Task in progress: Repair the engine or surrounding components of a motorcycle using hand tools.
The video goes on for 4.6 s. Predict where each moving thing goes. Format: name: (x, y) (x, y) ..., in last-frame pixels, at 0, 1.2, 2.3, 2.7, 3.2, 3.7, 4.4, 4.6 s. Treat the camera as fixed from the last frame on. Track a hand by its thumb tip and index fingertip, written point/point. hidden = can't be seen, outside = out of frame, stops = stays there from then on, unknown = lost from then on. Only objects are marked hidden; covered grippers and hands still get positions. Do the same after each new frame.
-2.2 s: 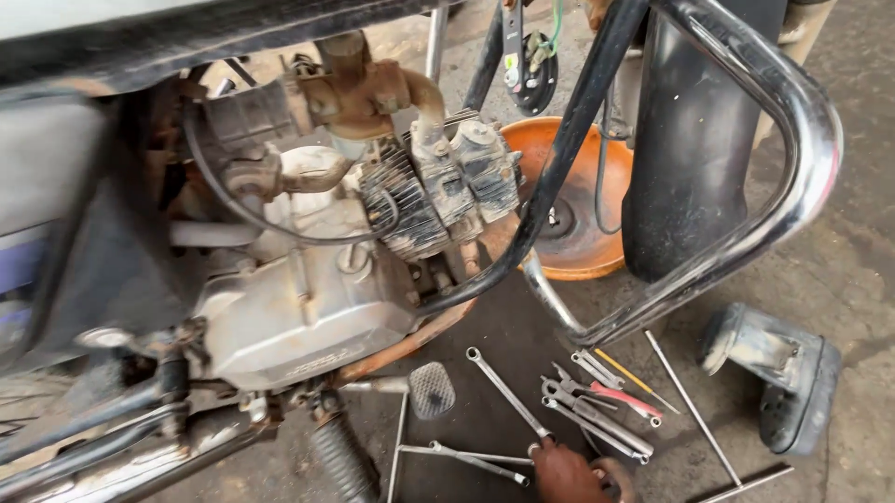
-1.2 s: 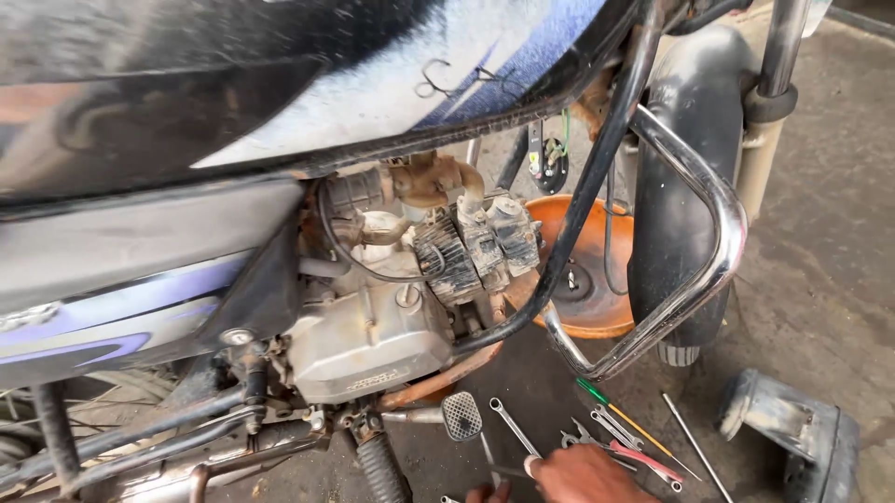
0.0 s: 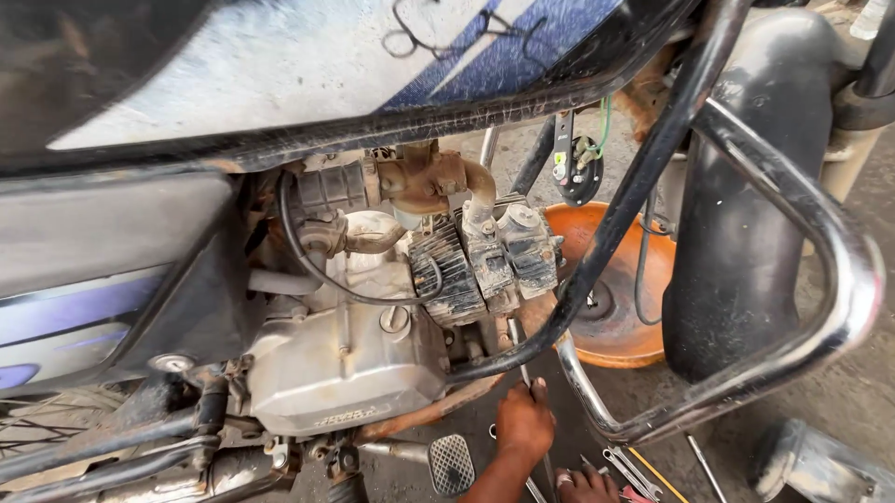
T-handle socket wrench: (530, 391) (525, 388) (536, 386) (531, 376) (538, 401) (556, 401) (551, 376) (547, 375)
left hand: (539, 377)/(543, 397) (538, 372)/(531, 377) (540, 457)/(539, 452) (529, 449)/(529, 435) (517, 417)/(527, 435) (543, 412)/(566, 453) (562, 437)/(543, 439) (549, 409)/(550, 426)
right hand: (563, 484)/(563, 464) (549, 472)/(546, 446) (568, 448)/(571, 449) (562, 467)/(567, 466) (568, 487)/(574, 501) unknown

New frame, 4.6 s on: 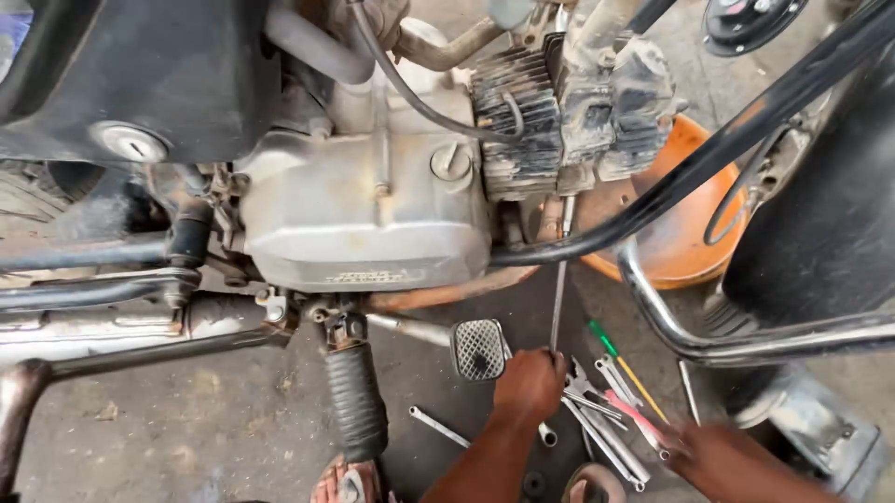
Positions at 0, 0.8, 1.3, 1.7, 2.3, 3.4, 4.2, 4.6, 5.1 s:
T-handle socket wrench: (557, 314) (546, 295) (572, 303) (559, 309) (554, 300) (554, 298) (559, 291) stops
left hand: (558, 349)/(551, 367) (551, 347)/(540, 349) (564, 351)/(548, 351) (538, 316)/(546, 362) (569, 344)/(547, 354) (563, 309)/(558, 313) (567, 302)/(567, 307) (564, 297)/(563, 298) (565, 296)/(565, 292)
right hand: (668, 461)/(657, 433) outside (567, 414)/(589, 417) unknown

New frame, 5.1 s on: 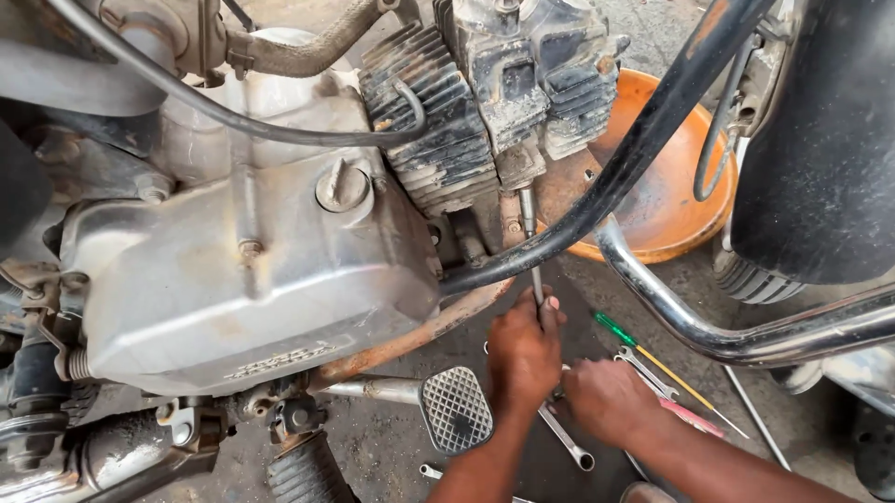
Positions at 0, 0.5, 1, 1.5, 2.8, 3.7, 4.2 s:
T-handle socket wrench: (538, 291) (544, 287) (548, 284) (542, 286) (537, 294) (628, 288) (640, 267)
left hand: (550, 298)/(550, 294) (548, 290)/(546, 283) (552, 293)/(553, 287) (545, 285)/(544, 271) (546, 293)/(536, 282) (552, 319)/(547, 315) (550, 313)/(543, 316)
right hand: (554, 410)/(569, 396) (554, 415)/(577, 442) (558, 404)/(572, 383) (559, 379)/(559, 343) (552, 373)/(549, 360) (632, 335)/(628, 335) (673, 334)/(672, 313)

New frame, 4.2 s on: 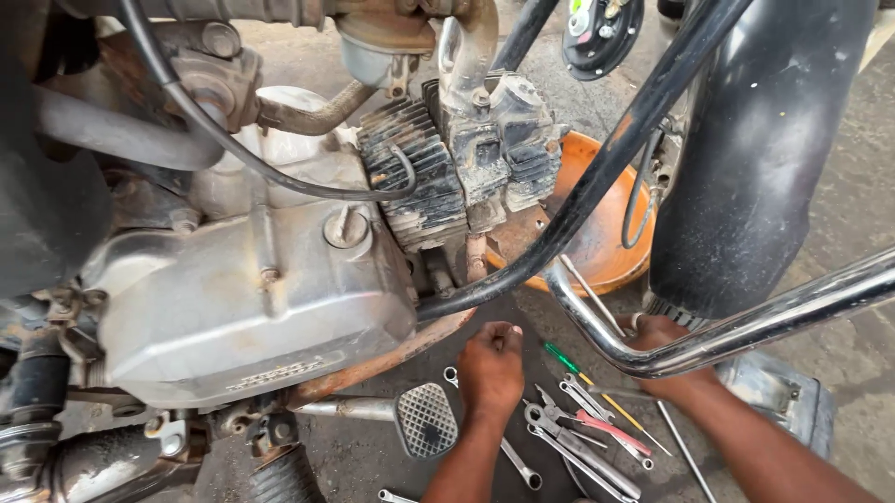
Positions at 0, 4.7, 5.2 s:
left hand: (514, 329)/(509, 333) (523, 477)/(516, 476) (501, 478)/(495, 484)

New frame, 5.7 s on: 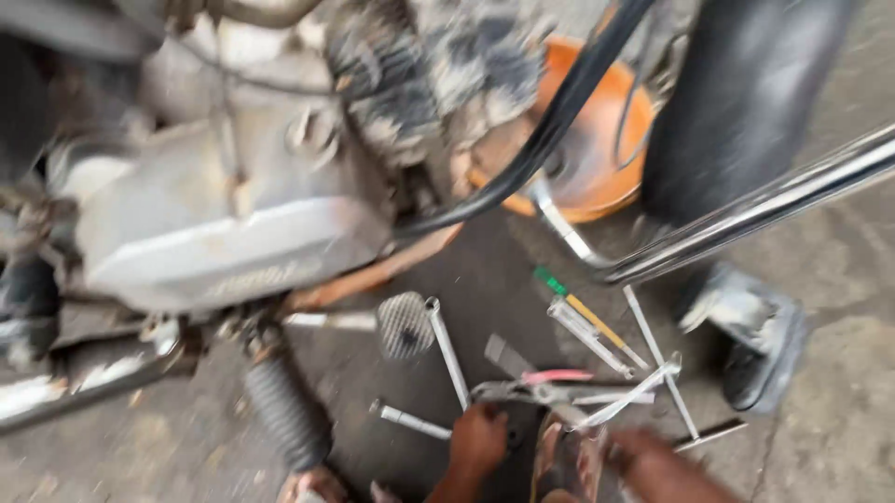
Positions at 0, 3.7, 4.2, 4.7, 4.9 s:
T-handle socket wrench: hidden hidden (571, 363) (496, 299) (496, 288)
red-handled pliers: (538, 374) (577, 374) stops
slim ring spanner: (626, 397) (624, 366) stops
metal ratchet handle: (538, 394) (558, 423) (558, 423) hidden hidden
left hand: (495, 423)/(484, 421) (692, 432)/(691, 400) (594, 384)/(576, 357) (501, 313)/(500, 304) (502, 294)/(500, 279)

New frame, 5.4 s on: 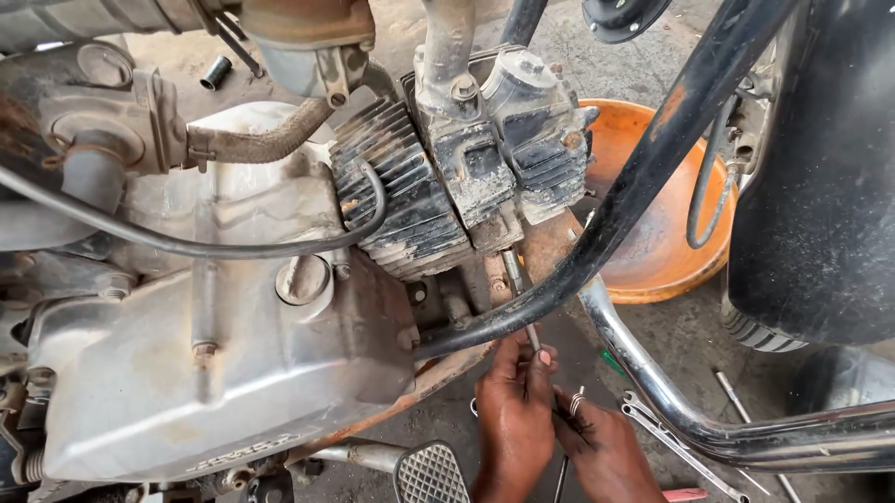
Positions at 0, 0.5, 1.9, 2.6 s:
left hand: (541, 356)/(539, 330) (541, 351)/(542, 334) (543, 323)/(546, 322) (532, 315)/(537, 314)
right hand: (556, 423)/(548, 387) (568, 426)/(558, 392) (561, 427)/(560, 422) (543, 442)/(554, 400)

